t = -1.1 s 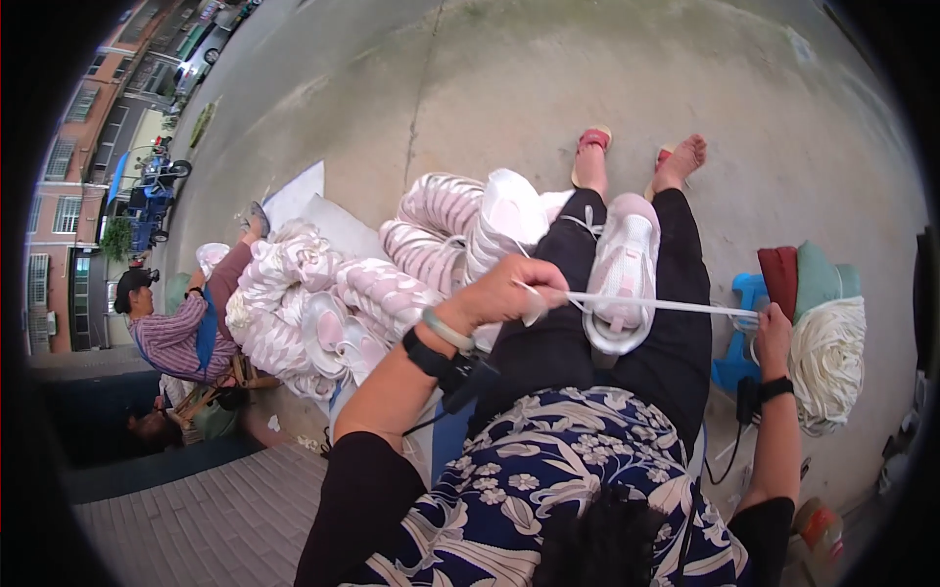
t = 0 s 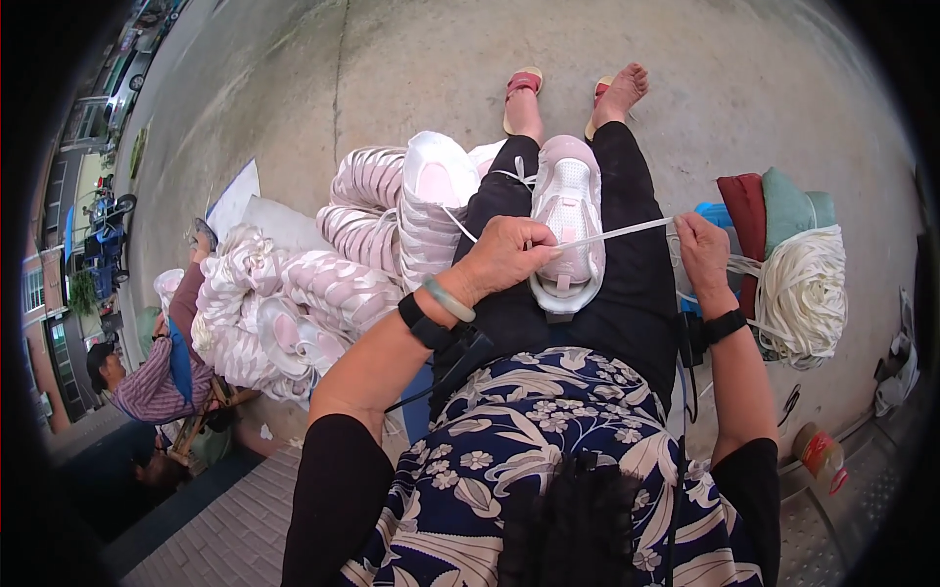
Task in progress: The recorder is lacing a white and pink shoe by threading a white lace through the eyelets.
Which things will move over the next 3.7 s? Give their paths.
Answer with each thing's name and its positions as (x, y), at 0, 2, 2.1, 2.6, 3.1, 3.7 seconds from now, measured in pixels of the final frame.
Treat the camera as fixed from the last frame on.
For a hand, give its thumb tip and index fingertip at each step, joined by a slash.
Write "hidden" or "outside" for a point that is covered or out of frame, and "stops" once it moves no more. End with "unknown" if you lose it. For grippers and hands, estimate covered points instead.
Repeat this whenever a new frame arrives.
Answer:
flat white shoelace: (609, 235) (572, 205) (572, 205) stops
left hand: (554, 253)/(553, 250) (563, 206)/(556, 201) stops
right hand: (676, 220)/(682, 227) (588, 210)/(589, 209) (587, 211)/(587, 209) (587, 212)/(590, 210) (576, 209)/(580, 208) (569, 210)/(575, 211)

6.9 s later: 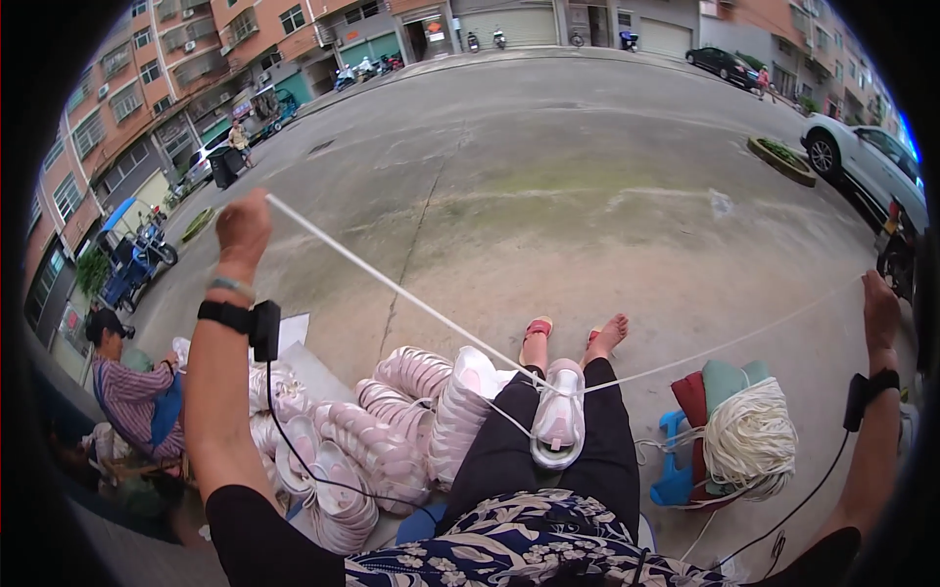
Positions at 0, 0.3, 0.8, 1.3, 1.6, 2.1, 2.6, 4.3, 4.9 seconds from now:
flat white shoelace: (560, 392) (584, 389) (597, 404) (570, 395) (571, 397) (579, 398) (572, 400) stops
left hand: (255, 210)/(257, 212) (259, 179)/(264, 171) outside/(550, 5) (474, 401)/(465, 407) (547, 413)/(542, 418) (562, 407)/(570, 399) (555, 407)/(551, 408) (550, 392)/(549, 395) (556, 392)/(552, 394)
right hand: (852, 270)/(855, 270) (847, 242)/(852, 247) (726, 158)/(727, 141) (654, 401)/(656, 405) (591, 413)/(590, 421) (588, 400)/(588, 404) (586, 396)/(587, 404) (585, 405)/(590, 410) (590, 404)/(594, 406)

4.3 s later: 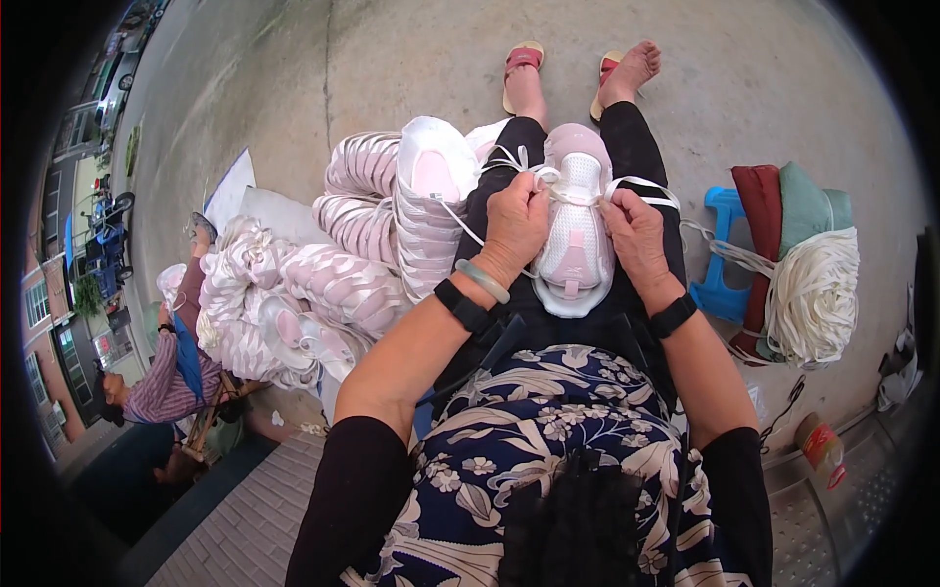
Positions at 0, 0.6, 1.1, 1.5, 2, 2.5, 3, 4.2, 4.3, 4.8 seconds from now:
flat white shoelace: (574, 200) (577, 200) (563, 195) (560, 197) (558, 197) (558, 201) (563, 202) (560, 200) (563, 216) (583, 211)
left hand: (542, 190)/(541, 195) (551, 187)/(545, 189) (557, 211)/(538, 183) (556, 225)/(551, 190) (548, 215)/(543, 210) (549, 220)/(542, 210) (544, 220)/(544, 209) (538, 208)/(538, 182) (535, 210)/(533, 177) (558, 199)/(553, 169)
right hand: (601, 204)/(608, 211) (609, 206)/(615, 207) (583, 216)/(579, 206) (576, 214)/(574, 205) (564, 214)/(568, 208) (562, 216)/(576, 216) (570, 218)/(582, 213) (568, 269)/(579, 272) (622, 330)/(642, 340) (674, 309)/(693, 300)

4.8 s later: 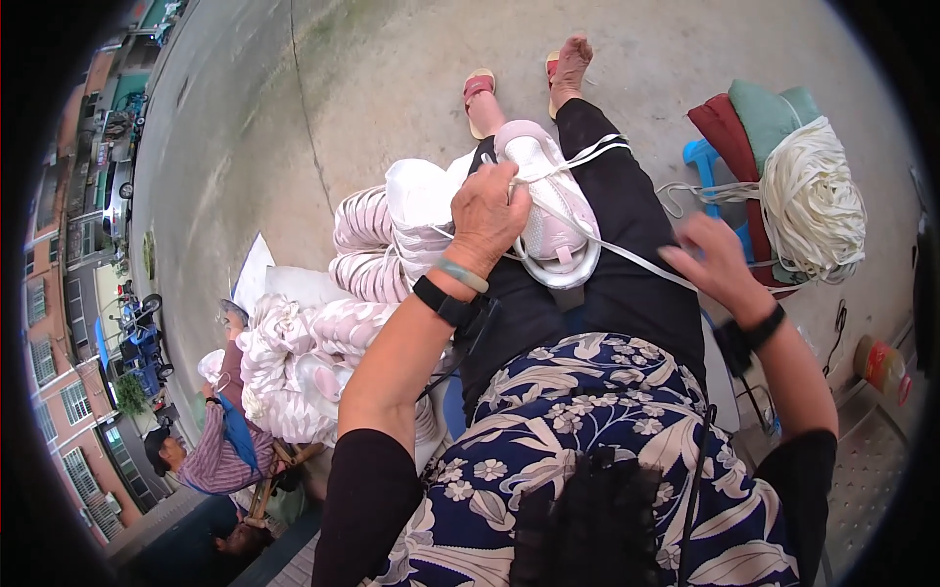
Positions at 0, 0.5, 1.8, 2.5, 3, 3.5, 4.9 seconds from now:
flat white shoelace: (548, 194) (549, 180) (556, 185) (495, 221) (455, 230) (454, 236) (547, 228)
left hand: (523, 191)/(511, 167) (549, 183)/(509, 133) (541, 216)/(536, 219) (270, 362)/(280, 369) (167, 419)/(187, 430) (189, 389)/(208, 400) (541, 247)/(538, 198)
right hand: (667, 258)/(685, 244) (557, 213)/(569, 174) (579, 201)/(568, 164) (565, 182)/(568, 164) (557, 172)/(557, 171) (576, 157)/(573, 159) (557, 238)/(539, 241)

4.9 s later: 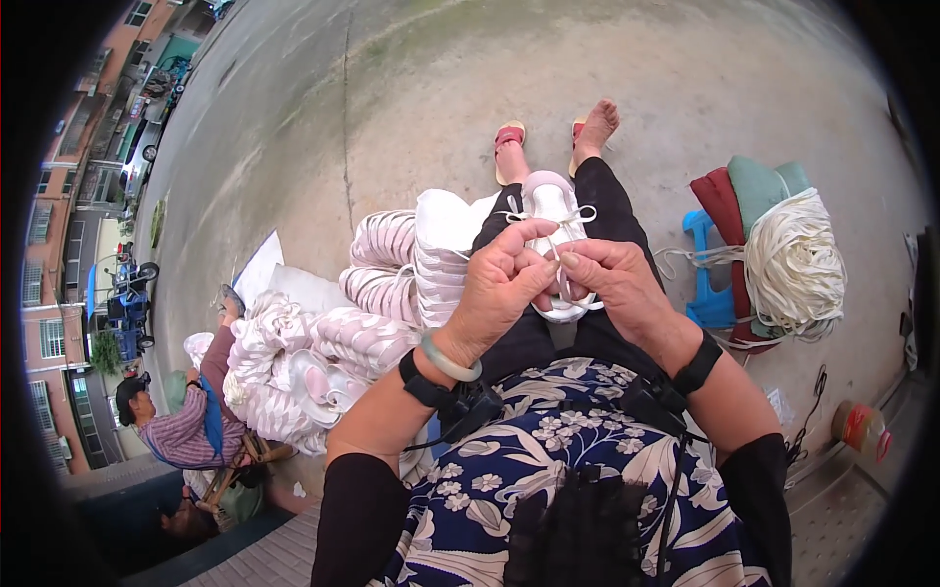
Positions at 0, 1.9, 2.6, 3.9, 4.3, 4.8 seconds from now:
flat white shoelace: (558, 252) (546, 254) (555, 295) (513, 374) (510, 365) (513, 357)
left hand: (552, 266)/(554, 229) (545, 273)/(545, 234) (499, 411)/(505, 428) outside outside outside
right hand: (566, 260)/(550, 263) (555, 264)/(552, 264) (562, 199)/(556, 197) (533, 219)/(525, 216) (539, 210)/(539, 211) (539, 204)/(540, 206)

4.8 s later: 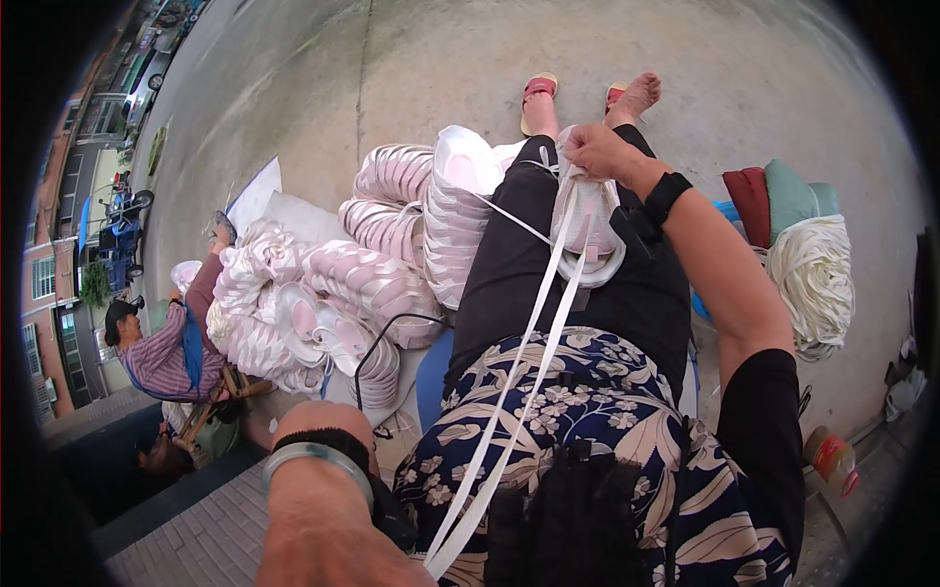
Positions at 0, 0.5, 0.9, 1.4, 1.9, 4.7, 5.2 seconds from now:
flat white shoelace: (543, 323) (546, 325) (555, 328) (557, 327) (555, 328) hidden (504, 278)
right hand: (570, 159)/(570, 161) (608, 162)/(603, 158) (595, 169)/(592, 168) (606, 159)/(602, 165) (545, 238)/(543, 223) (663, 180)/(654, 173) (623, 263)/(614, 250)

